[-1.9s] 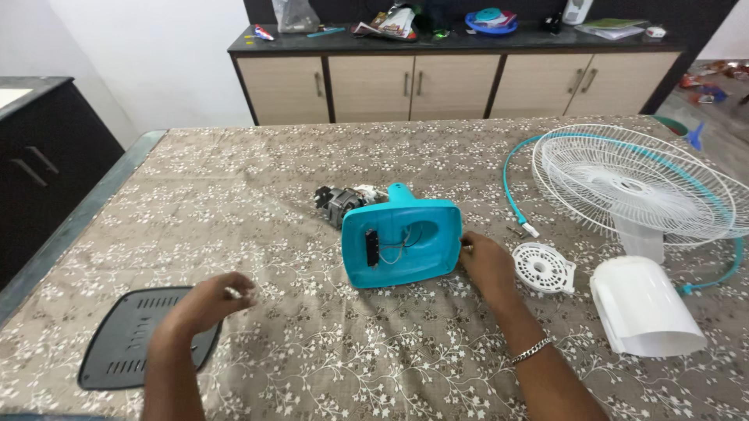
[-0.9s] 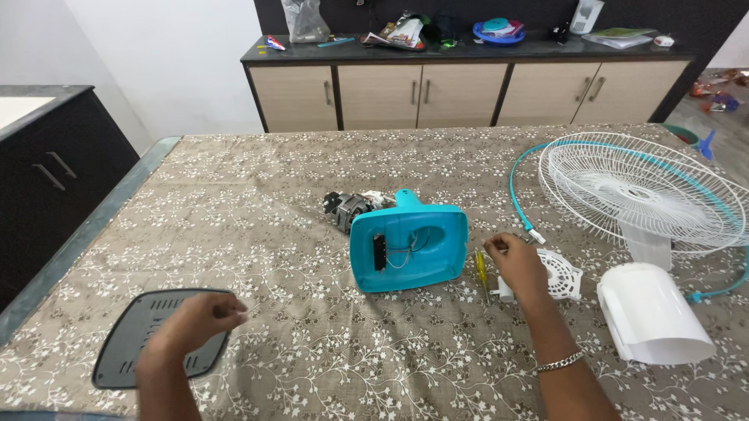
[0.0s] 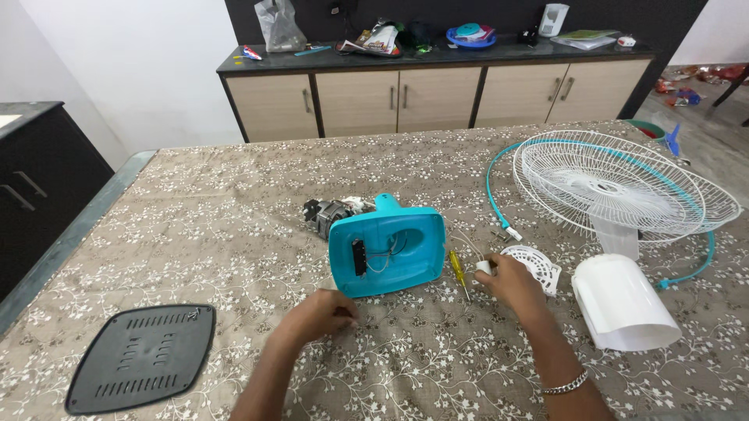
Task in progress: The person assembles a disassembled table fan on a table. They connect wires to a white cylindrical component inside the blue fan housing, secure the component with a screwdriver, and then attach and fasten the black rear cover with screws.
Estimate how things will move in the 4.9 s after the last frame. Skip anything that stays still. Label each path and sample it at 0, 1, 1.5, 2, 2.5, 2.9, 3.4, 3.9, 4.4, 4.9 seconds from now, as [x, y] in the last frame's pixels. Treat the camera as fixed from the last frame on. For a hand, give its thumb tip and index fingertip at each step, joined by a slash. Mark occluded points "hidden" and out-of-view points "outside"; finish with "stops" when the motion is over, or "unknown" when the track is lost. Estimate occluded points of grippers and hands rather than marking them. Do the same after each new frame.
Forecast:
white cylindrical capacitor with wire leads: [483, 268] [432, 291] [404, 304] [422, 314] [426, 318] [427, 317] [430, 316] [430, 314] [426, 318] [440, 323]
left hand: [353, 323]/[356, 318] [401, 272]/[402, 270] [382, 274]/[385, 267] [388, 279]/[388, 271] [388, 283]/[389, 275] [387, 284]/[391, 276] [390, 286]/[393, 279] [387, 290]/[390, 286] [392, 291]/[393, 285] [393, 295]/[396, 288]
right hand: [479, 277]/[488, 263] [410, 274]/[408, 274] [401, 275]/[394, 274] [399, 276]/[394, 274] [401, 281]/[392, 282] [404, 280]/[397, 282] [403, 283]/[397, 286] [402, 286]/[397, 291] [401, 284]/[396, 286] [405, 289]/[408, 296]

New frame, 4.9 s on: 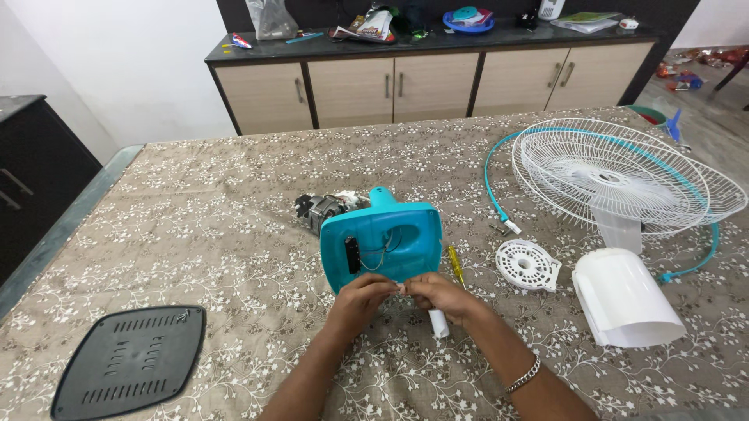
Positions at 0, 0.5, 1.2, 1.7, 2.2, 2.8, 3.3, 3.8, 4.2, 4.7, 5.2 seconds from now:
left hand: [390, 295]/[394, 288] [387, 293]/[392, 286] [383, 293]/[392, 290] [382, 297]/[394, 293] [389, 302]/[398, 297] [385, 285]/[383, 290] [388, 289]/[386, 271] [389, 290]/[392, 281] stops
right hand: [403, 288]/[406, 296] [401, 292]/[402, 300] [404, 296]/[399, 301] [405, 294]/[401, 298] [405, 298]/[400, 303] [398, 288]/[397, 287] [405, 280]/[402, 283] [404, 283]/[399, 287] [400, 286]/[401, 283] [403, 282]/[403, 291] [397, 288]/[399, 282]

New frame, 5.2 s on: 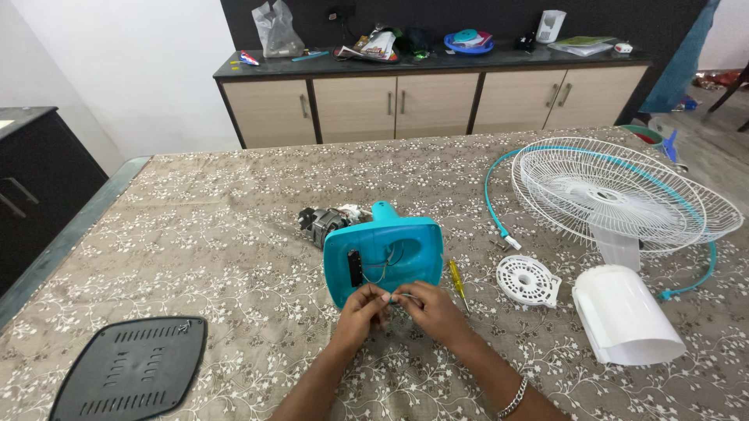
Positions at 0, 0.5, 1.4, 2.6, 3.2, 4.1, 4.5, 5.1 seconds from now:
right hand: [396, 300]/[398, 294] [401, 295]/[396, 302] [405, 291]/[400, 294] [393, 302]/[396, 295] [401, 291]/[398, 297] stops

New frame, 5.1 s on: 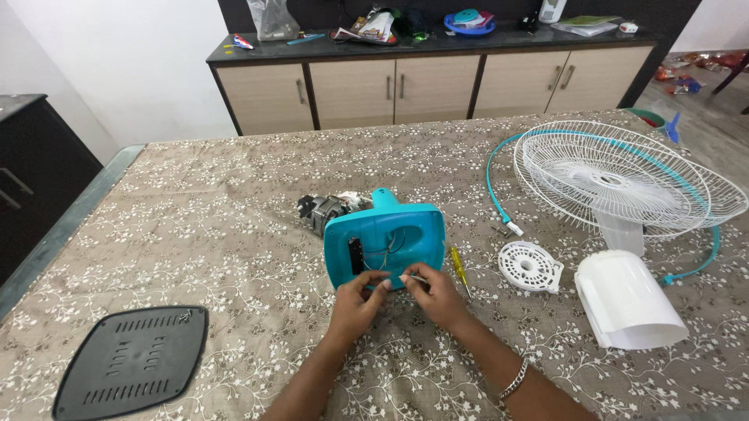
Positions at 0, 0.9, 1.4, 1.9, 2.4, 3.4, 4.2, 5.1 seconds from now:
white cylindrical capacitor with wire leads: hidden hidden [426, 283] [415, 291] [417, 293] [417, 300] stops
left hand: [387, 286]/[388, 278] [391, 282]/[392, 281] [404, 255]/[394, 237] [394, 256]/[392, 246] [395, 260]/[394, 252] [384, 262]/[398, 255] [384, 265]/[384, 262] [380, 261]/[392, 257]
right hand: [405, 281]/[406, 279] [405, 284]/[404, 281] [425, 238]/[418, 238] [407, 250]/[399, 248] [404, 254]/[400, 252] [403, 260]/[396, 261] stops

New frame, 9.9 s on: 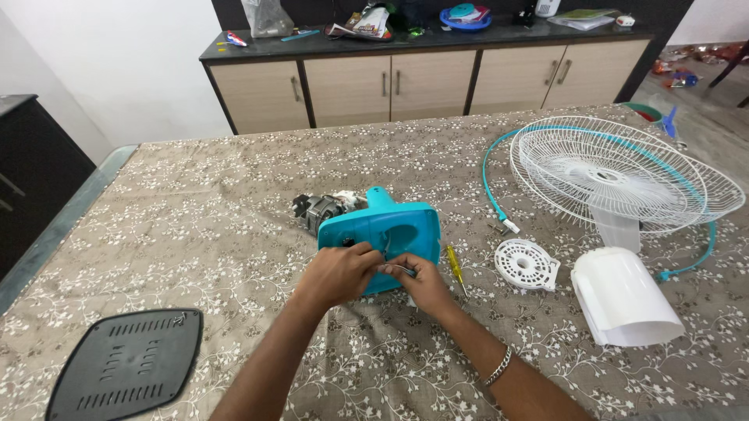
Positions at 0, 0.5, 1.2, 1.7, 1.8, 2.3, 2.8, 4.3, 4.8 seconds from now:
white cylindrical capacitor with wire leads: [412, 302] [413, 299] [415, 295] [412, 290] [412, 287] [388, 286] [385, 258] [397, 255] [394, 263]
left hand: [375, 270]/[374, 263] [382, 267]/[379, 265] [375, 265]/[370, 263] [418, 306]/[405, 282] [420, 299]/[408, 273] [390, 297]/[386, 282] [384, 270]/[370, 246] [323, 301]/[320, 298] [399, 264]/[395, 253]
right hand: [390, 270]/[387, 270] [392, 271]/[391, 265] [401, 259]/[398, 255] [413, 246]/[410, 245] [418, 243]/[414, 242] [400, 263]/[403, 252] [384, 274]/[389, 248] [405, 260]/[411, 243] [400, 266]/[409, 252]

